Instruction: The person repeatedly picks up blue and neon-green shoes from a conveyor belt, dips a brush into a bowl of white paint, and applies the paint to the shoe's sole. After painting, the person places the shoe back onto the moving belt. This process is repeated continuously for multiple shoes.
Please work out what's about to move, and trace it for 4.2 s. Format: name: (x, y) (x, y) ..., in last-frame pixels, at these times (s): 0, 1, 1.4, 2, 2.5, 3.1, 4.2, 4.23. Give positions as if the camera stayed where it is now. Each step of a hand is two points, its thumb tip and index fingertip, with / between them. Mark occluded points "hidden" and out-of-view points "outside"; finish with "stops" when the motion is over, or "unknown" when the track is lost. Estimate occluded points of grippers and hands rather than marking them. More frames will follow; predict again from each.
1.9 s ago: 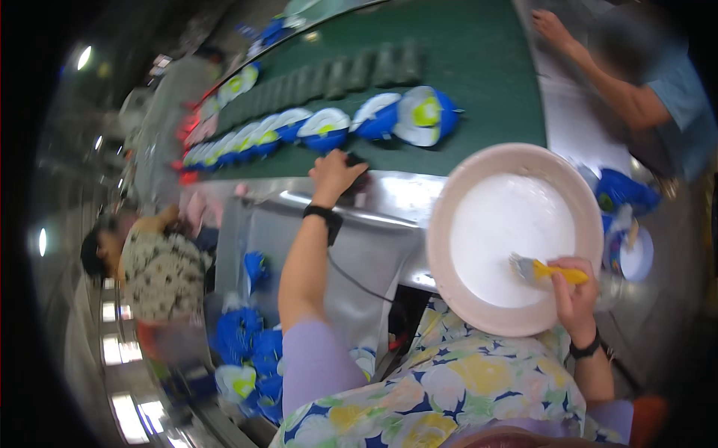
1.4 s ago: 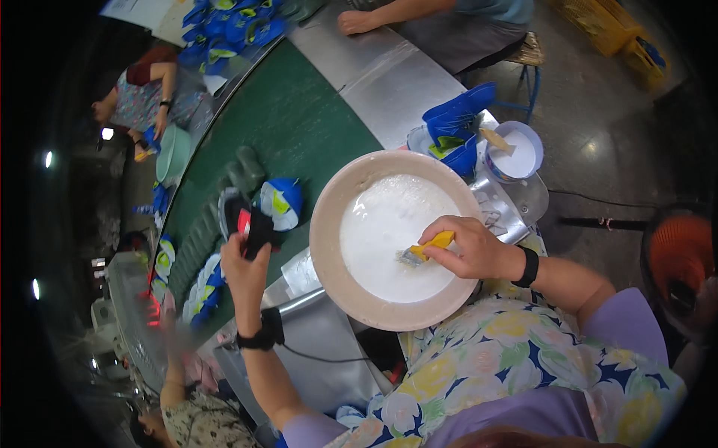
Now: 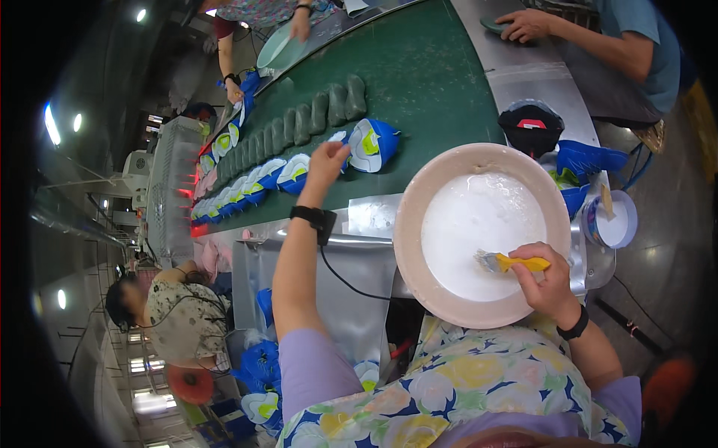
yellow-handled brush: (512, 263) (516, 258) (528, 254) (464, 238) (500, 239) (536, 199) (504, 286) (493, 288)
blue and neon-green shoe upper: (372, 144) (400, 175) (366, 190) (379, 206) (352, 217) (429, 224) (446, 270) (450, 281)
left hand: (348, 148)/(341, 141) (387, 178)/(371, 181) (391, 225)/(393, 210) (373, 195)/(376, 183) (332, 214)/(332, 193) (388, 209)/(395, 174) (415, 223)/(450, 222) (422, 228)/(454, 225)
right hand: (517, 267)/(522, 256) (524, 259)/(525, 249) (542, 249)/(545, 238) (460, 242)/(469, 227) (498, 246)/(500, 233) (529, 203)/(548, 183) (511, 301)/(516, 282) (505, 301)/(510, 283)

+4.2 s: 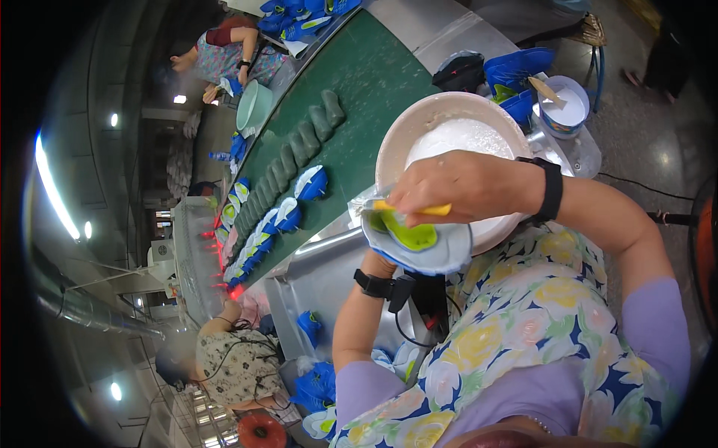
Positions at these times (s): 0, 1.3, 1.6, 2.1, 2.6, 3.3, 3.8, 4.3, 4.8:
yellow-handled brush: (398, 206) (482, 157) (497, 160) (485, 184) (494, 196) (430, 203) (427, 138) (436, 133) (436, 137)
blue and neon-green shoe upper: (415, 235) (345, 140) (337, 97) stops
blue and neon-green shoe upper: hidden hidden hidden (321, 297) (333, 269) (279, 280) (361, 216) (376, 177) (370, 177)
blue and neon-green shoe upper: hidden hidden hidden hidden hidden (350, 237) (370, 140) stops
left hand: (377, 201)/(403, 189) (336, 145)/(339, 143) (336, 136)/(323, 139) (350, 284)/(335, 269) (332, 284)/(318, 268) (278, 294)/(272, 284) (327, 216)/(335, 201) (344, 187)/(340, 169) (357, 186)/(351, 168)
right hand: (419, 214)/(409, 196) (485, 141)/(492, 136) (502, 142)/(505, 136) (485, 161)/(487, 158) (494, 177)/(496, 172) (428, 207)/(429, 193) (426, 139)/(425, 123) (426, 126)/(445, 119) (433, 135)/(439, 123)

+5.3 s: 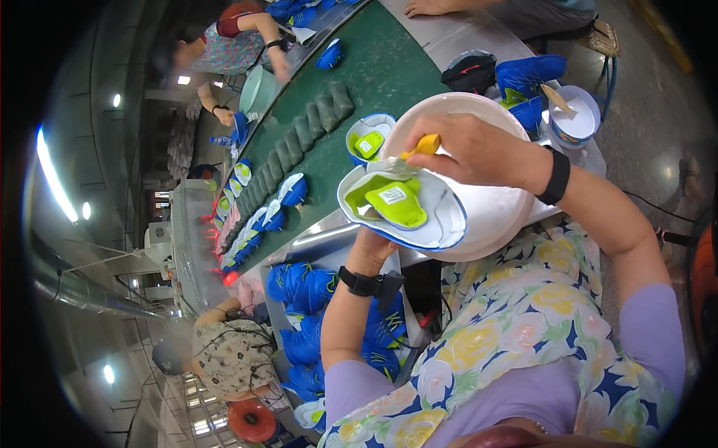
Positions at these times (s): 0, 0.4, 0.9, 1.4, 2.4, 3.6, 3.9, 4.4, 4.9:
yellow-handled brush: (413, 153) (411, 141) (462, 151) (489, 153) (443, 215) (454, 143) (458, 120) (447, 129) (439, 136)
blue and neon-green shoe upper: (402, 206) (403, 204) (313, 176) (302, 174) stops
blue and neon-green shoe upper: (370, 138) (370, 138) (370, 138) (370, 138) (379, 170) (389, 149) (390, 169) (420, 193) (389, 176)
left hand: (376, 193)/(404, 185) (364, 187)/(381, 169) (307, 189)/(306, 184) (304, 206)/(294, 212) (360, 177)/(370, 159) (368, 170)/(348, 149) (361, 171)/(372, 160) (374, 176)/(403, 163) (353, 163)/(370, 149)
right hand: (416, 166)/(415, 146) (418, 154)/(421, 133) (467, 136)/(468, 126) (495, 136)/(497, 129) (449, 224)/(447, 212) (451, 122)/(466, 127) (461, 122)/(462, 106) (443, 141)/(448, 119) (448, 143)/(451, 128)

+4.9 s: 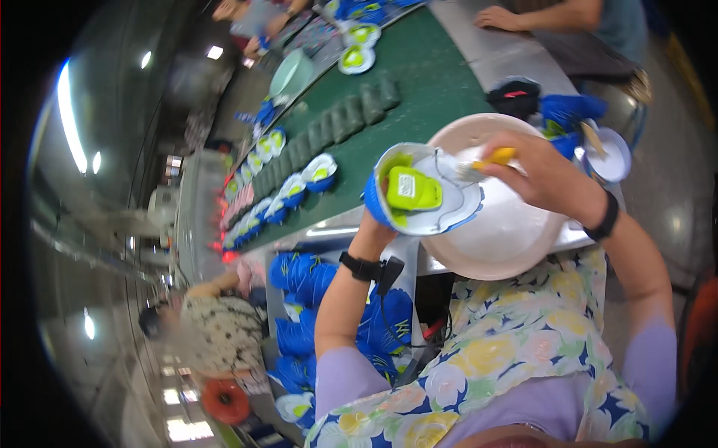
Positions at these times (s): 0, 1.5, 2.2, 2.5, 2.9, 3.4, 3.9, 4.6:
yellow-handled brush: (482, 162) (484, 205) (477, 209) (484, 155) (491, 131) (470, 182) (446, 199) (464, 161)
blue and neon-green shoe upper: (421, 189) (317, 177) stops
blue and neon-green shoe upper: hidden (347, 259) (372, 278) (356, 220) (401, 182) (410, 183) (430, 246) (417, 207)
left hand: (385, 169)/(403, 158) (340, 270)/(330, 240) (362, 275)/(367, 262) (328, 221)/(336, 208) (369, 193)/(364, 170) (401, 189)/(378, 171) (398, 206)/(428, 199) (377, 189)/(396, 177)
right hand: (490, 171)/(494, 157) (482, 207)/(484, 193) (478, 215)/(480, 200) (484, 159)/(487, 141) (479, 134)/(497, 122) (466, 168)/(478, 165) (452, 215)/(451, 192) (460, 170)/(468, 150)

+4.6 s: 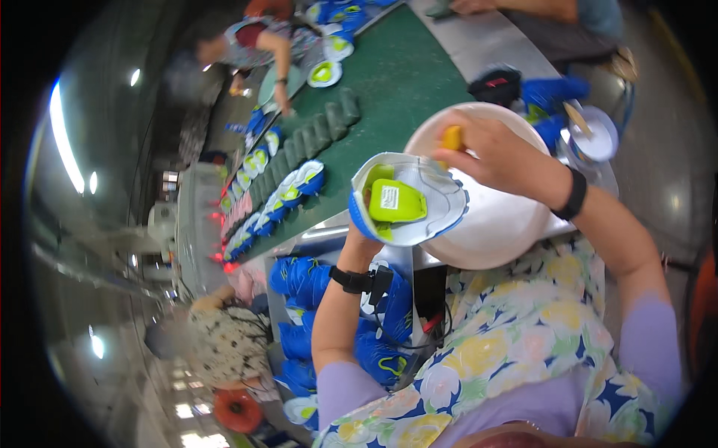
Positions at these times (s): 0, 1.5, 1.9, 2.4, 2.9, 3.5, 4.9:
yellow-handled brush: (448, 148) (484, 185) (454, 192) (485, 175) (446, 136) (457, 169) (463, 158)
blue and neon-green shoe upper: (407, 199) (317, 173) stops
blue and neon-green shoe upper: hidden (354, 254) (372, 261) (344, 249) (393, 202) (395, 176) (377, 180)
left hand: (367, 184)/(385, 171) (342, 265)/(343, 257) (358, 286)/(356, 265) (337, 252)/(336, 241) (362, 195)/(373, 180) (385, 185)/(358, 167) (355, 183)/(362, 177)
right hand: (445, 157)/(451, 136) (482, 174)/(487, 166) (448, 196)/(452, 181) (476, 182)/(477, 168) (443, 142)/(450, 124) (451, 154)/(465, 153) (469, 164)/(468, 149)

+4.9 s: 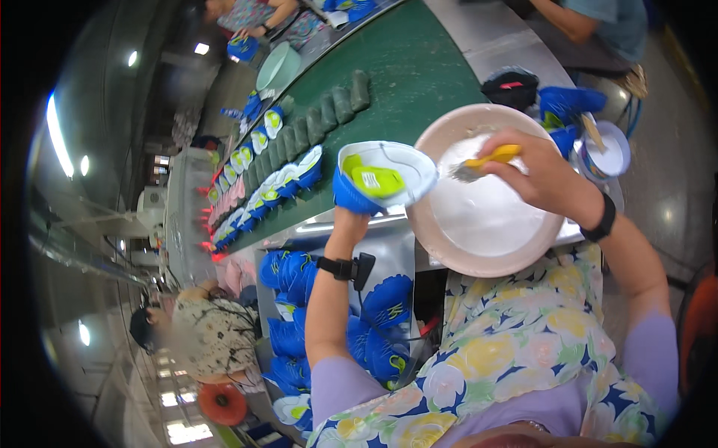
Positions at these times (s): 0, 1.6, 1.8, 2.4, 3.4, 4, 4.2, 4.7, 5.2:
yellow-handled brush: (485, 162) (460, 235) (477, 214) (496, 149) (491, 165) (491, 173) (460, 148) (512, 157) (527, 195)
blue and neon-green shoe upper: (384, 177) (325, 158) stops
blue and neon-green shoe upper: (387, 300) (384, 276) (356, 255) (405, 179) (433, 210) (426, 212) (431, 208) (361, 149) (355, 147)
left hand: (359, 179)/(366, 173) (376, 274)/(372, 259) (344, 257)/(341, 242) (381, 187)/(365, 164) (397, 198)/(431, 196) (387, 192)/(406, 180) (389, 185)/(410, 173) (354, 166)/(353, 158) (307, 228)/(293, 215)
right hand: (491, 169)/(490, 154) (462, 241)/(460, 228) (477, 220)/(475, 206) (491, 143)/(503, 131) (491, 178)/(493, 162) (494, 178)/(491, 162) (469, 160)/(472, 140) (520, 152)/(521, 140) (543, 188)/(542, 177)

